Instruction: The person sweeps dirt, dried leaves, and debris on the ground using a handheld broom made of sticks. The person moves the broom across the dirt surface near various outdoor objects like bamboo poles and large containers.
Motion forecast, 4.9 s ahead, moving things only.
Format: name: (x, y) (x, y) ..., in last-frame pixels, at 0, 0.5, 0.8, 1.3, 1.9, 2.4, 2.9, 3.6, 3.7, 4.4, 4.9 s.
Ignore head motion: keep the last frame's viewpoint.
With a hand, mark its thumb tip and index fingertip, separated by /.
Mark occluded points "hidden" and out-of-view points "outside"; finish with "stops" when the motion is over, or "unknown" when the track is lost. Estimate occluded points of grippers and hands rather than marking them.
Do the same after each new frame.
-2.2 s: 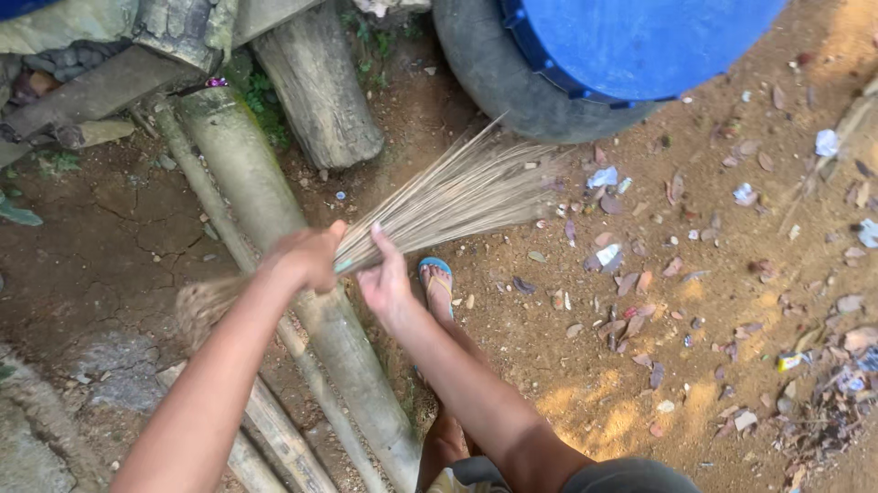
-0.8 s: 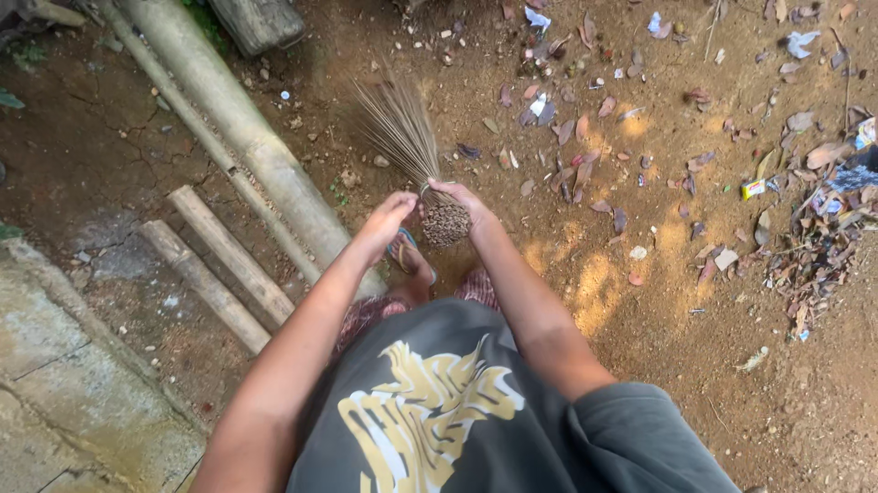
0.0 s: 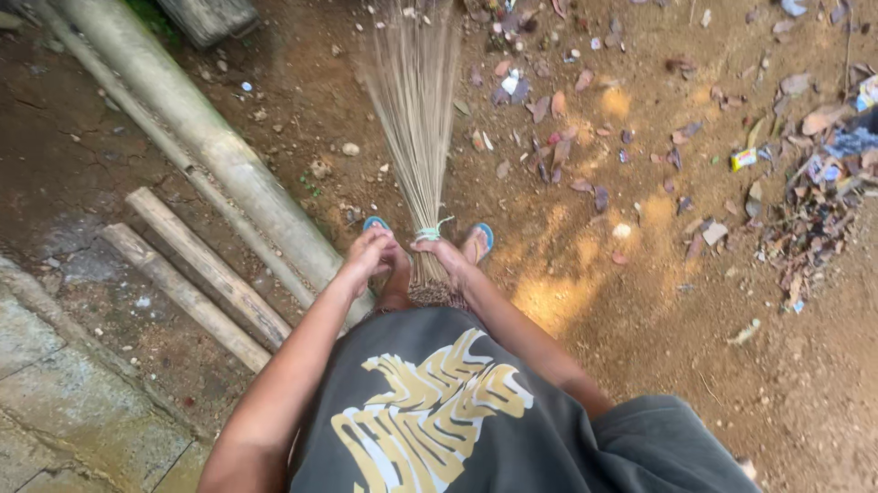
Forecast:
stick broom: (423, 171) (529, 183) (571, 224) (610, 260) (667, 298) (702, 217) (550, 133) (670, 126) (673, 118) (673, 31) outside
left hand: (388, 238)/(392, 237) (446, 223)/(448, 220) (471, 228)/(472, 224) (519, 233)/(516, 227) (544, 220)/(540, 214) (538, 201)/(535, 197) (511, 129)/(507, 124) (553, 86)/(548, 87) (554, 86)/(549, 87) (481, 54)/(477, 55) outside
right hand: (416, 245)/(414, 249) (516, 250)/(512, 254) (584, 262)/(571, 271) (631, 301)/(618, 301) (636, 315)/(626, 319) (656, 237)/(641, 238) (568, 162)/(553, 173) (645, 160)/(628, 170) (632, 158)/(621, 167) (616, 61)/(606, 69) outside/(497, 2)

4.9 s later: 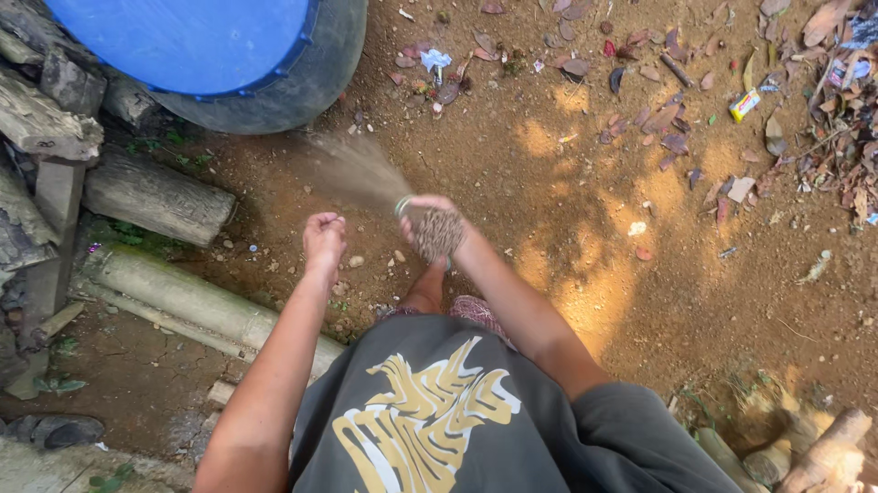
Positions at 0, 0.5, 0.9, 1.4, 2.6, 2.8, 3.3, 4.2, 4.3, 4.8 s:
stick broom: (388, 192) (453, 159) (555, 142) (490, 79) (702, 106) (769, 79) (651, 147) outside outside outside
left hand: (343, 219)/(338, 215) (383, 226)/(381, 221) (387, 217)/(387, 211) (414, 156)/(411, 152) (522, 54)/(515, 52) (518, 48)/(512, 44) (522, 20)/(519, 21) outside outside outside
right hand: (417, 196)/(412, 205) (463, 216)/(456, 217) (546, 188)/(540, 189) (524, 103)/(515, 110) (698, 144)/(692, 145) (721, 136)/(706, 148) (658, 134)/(640, 132) outside outside outside

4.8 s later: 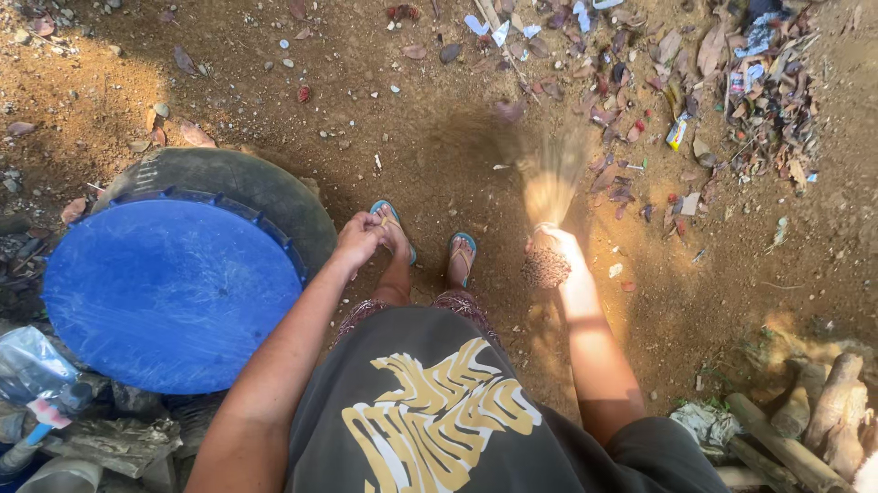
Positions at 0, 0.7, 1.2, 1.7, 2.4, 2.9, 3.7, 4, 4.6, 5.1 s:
stick broom: (549, 201) (374, 160) (363, 86) (499, 70) outside (55, 114) (70, 32) (81, 64) outside outside
left hand: (383, 228)/(381, 223) (323, 239)/(322, 235) (339, 216)/(333, 211) (340, 137)/(331, 135) (375, 55)/(385, 62) (170, 89)/(189, 96) (153, 62)/(172, 68) (140, 50)/(170, 60) (251, 7)/(271, 14) outside
right hand: (537, 226)/(532, 228) (383, 182)/(377, 194) (383, 129)/(379, 141) (489, 120)/(480, 124) (361, 60)/(357, 75) (254, 68)/(260, 84) (226, 34)/(233, 52) (137, 30)/(163, 64) (237, 20)/(244, 49) outside

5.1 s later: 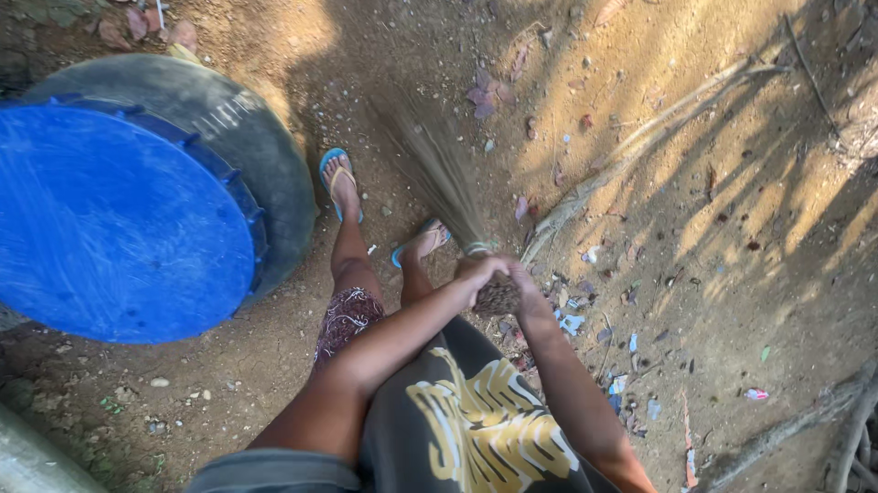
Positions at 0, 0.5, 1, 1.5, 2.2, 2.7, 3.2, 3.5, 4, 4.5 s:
stick broom: (456, 212) (493, 200) (493, 166) (374, 62) (149, 28) (157, 28) outside outside outside outside
left hand: (505, 270)/(493, 264) (524, 272)/(515, 268) (494, 246)/(495, 234) (408, 150)/(414, 147) (236, 106)/(267, 104) (246, 100)/(269, 99) (204, 38)/(229, 43) (193, 23)/(234, 43) (230, 19)/(254, 32) (207, 3)/(228, 13)
right hand: (494, 251)/(475, 257) (514, 248)/(498, 254) (483, 221)/(471, 221) (396, 138)/(385, 145) (220, 96)/(228, 110) (218, 88)/(228, 110) (203, 47)/(213, 69) (165, 12)/(179, 41) (211, 15)/(225, 47) outside/(193, 38)

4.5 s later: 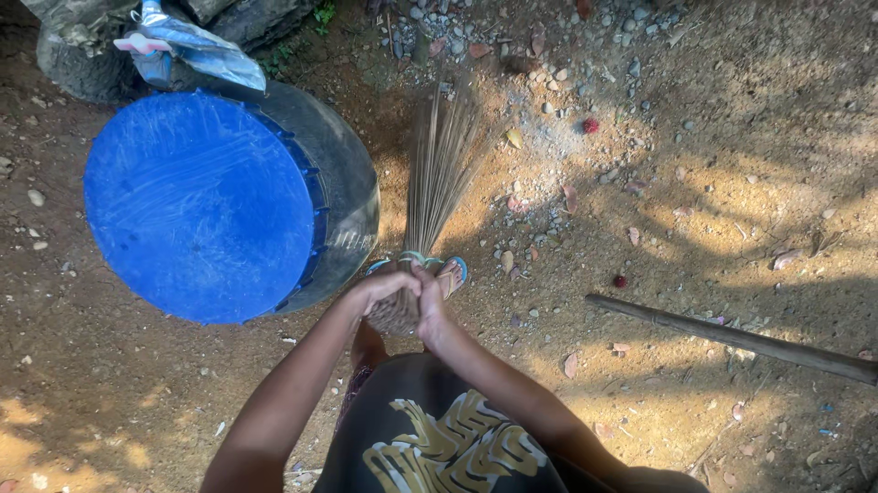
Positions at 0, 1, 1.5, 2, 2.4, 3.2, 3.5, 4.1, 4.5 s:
stick broom: (425, 219) (447, 158) (367, 70) (367, 50) (426, 33) outside outside outside outside
left hand: (414, 292)/(416, 281) (431, 223)/(434, 225) (378, 131)/(379, 152) (372, 113)/(380, 131) (387, 92)/(404, 97) outside outside outside outside
right hand: (412, 262)/(391, 270) (428, 195)/(410, 205) (364, 114)/(351, 122) (363, 98)/(353, 110) (394, 73)/(382, 81) outside outside outside outside

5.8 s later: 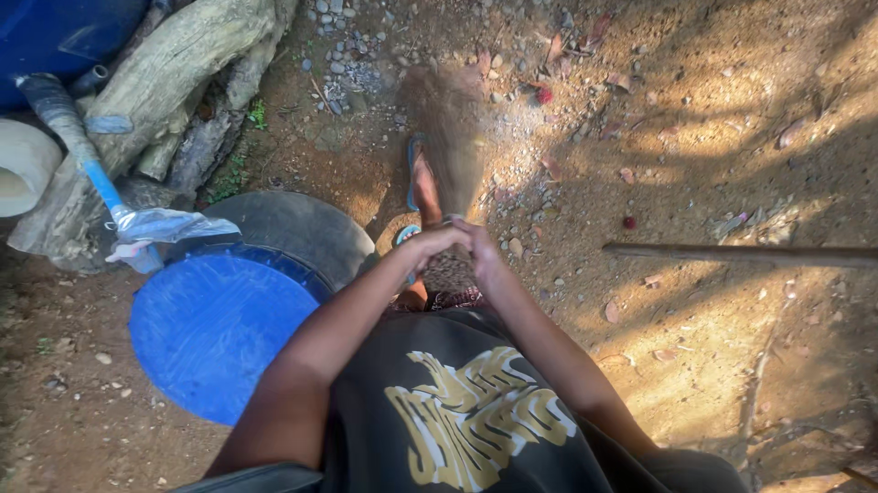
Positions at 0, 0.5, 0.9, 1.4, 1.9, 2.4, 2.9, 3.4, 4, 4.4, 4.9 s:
stick broom: (450, 189) (445, 204) (517, 188) (537, 211) (569, 253) (601, 233) (588, 301) (576, 328) (553, 388) (543, 340) (558, 365)
left hand: (465, 245)/(460, 244) (482, 277)/(478, 274) (505, 281)/(491, 250) (528, 306)/(510, 266) (556, 339)/(536, 302) (591, 306)/(567, 270) (614, 366)/(596, 348) (590, 403)/(579, 385) (543, 451)/(536, 426) (531, 415)/(527, 386) (530, 430)/(524, 391)
right hand: (449, 218)/(432, 227) (460, 238)/(443, 246) (492, 243)/(483, 242) (511, 266)/(501, 261) (547, 305)/(537, 301) (582, 271)/(565, 271) (587, 334)/(572, 336) (575, 364)/(560, 364) (538, 406)/(527, 404) (526, 378)/(514, 375) (535, 397)/(522, 392)

